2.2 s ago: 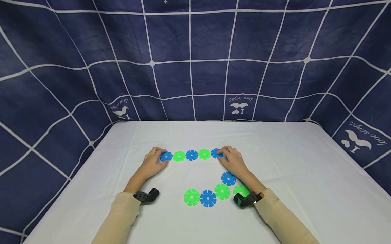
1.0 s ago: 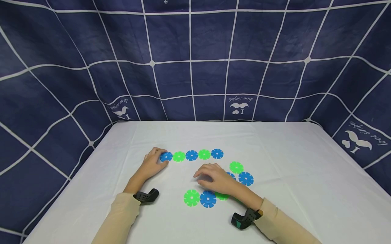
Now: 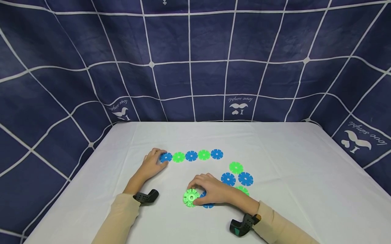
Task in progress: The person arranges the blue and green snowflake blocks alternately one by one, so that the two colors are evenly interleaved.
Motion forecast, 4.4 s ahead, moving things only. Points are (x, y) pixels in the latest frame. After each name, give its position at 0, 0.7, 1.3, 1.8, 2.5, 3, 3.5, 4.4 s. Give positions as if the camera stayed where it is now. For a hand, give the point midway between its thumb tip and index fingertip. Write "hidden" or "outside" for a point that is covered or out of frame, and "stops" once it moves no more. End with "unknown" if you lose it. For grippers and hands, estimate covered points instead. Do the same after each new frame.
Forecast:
green snowflake block: (191, 198) (193, 189) (210, 162) (227, 150) (231, 153) stops
right hand: (187, 200) (188, 189) (207, 160) (225, 148) (230, 151) (228, 153) stops

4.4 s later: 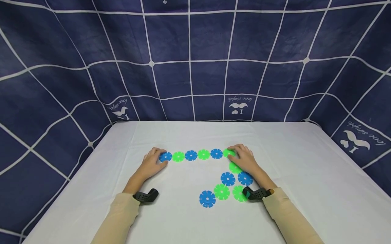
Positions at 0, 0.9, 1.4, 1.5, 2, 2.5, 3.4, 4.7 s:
blue snowflake block: (228, 179) (228, 179) (228, 179) (228, 179) (227, 179) (228, 178) (234, 170) (242, 151)
right hand: (227, 153) (227, 158) (223, 172) (222, 173) (223, 180) (224, 179) (228, 168) (241, 151)

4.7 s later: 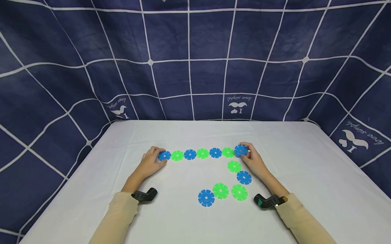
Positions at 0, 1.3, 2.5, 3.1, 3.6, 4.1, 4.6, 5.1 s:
green snowflake block: (235, 167) (235, 167) (235, 167) (235, 167) (235, 166) (235, 166) (239, 163) (252, 151)
right hand: (240, 150) (242, 153) (241, 154) (236, 160) (232, 167) (233, 167) (237, 162) (250, 148)

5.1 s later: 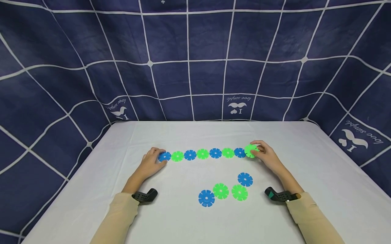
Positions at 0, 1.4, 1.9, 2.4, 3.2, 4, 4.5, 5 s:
right hand: (250, 148) (257, 151) (255, 151) (253, 152) (253, 153) (251, 149) (240, 160) (240, 168)

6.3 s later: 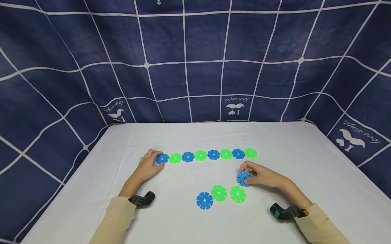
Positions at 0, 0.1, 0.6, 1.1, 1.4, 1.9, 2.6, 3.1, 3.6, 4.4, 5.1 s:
blue snowflake block: (244, 179) (245, 178) (255, 158) (265, 150) (269, 149) (267, 151) (264, 154) stops
right hand: (241, 179) (241, 176) (253, 155) (267, 149) (272, 149) (270, 151) (267, 155) (266, 158) (265, 156) (265, 156) (259, 153)

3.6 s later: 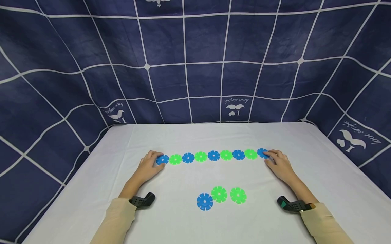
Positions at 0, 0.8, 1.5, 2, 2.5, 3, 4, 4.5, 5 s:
green snowflake block: (219, 194) (219, 194) (219, 194) (219, 194) (219, 194) (219, 194) (221, 191) (222, 189) (233, 174)
right hand: (265, 157) (265, 157) (260, 154) (237, 165) (218, 187) (215, 194) (218, 192) (219, 190) (233, 172)

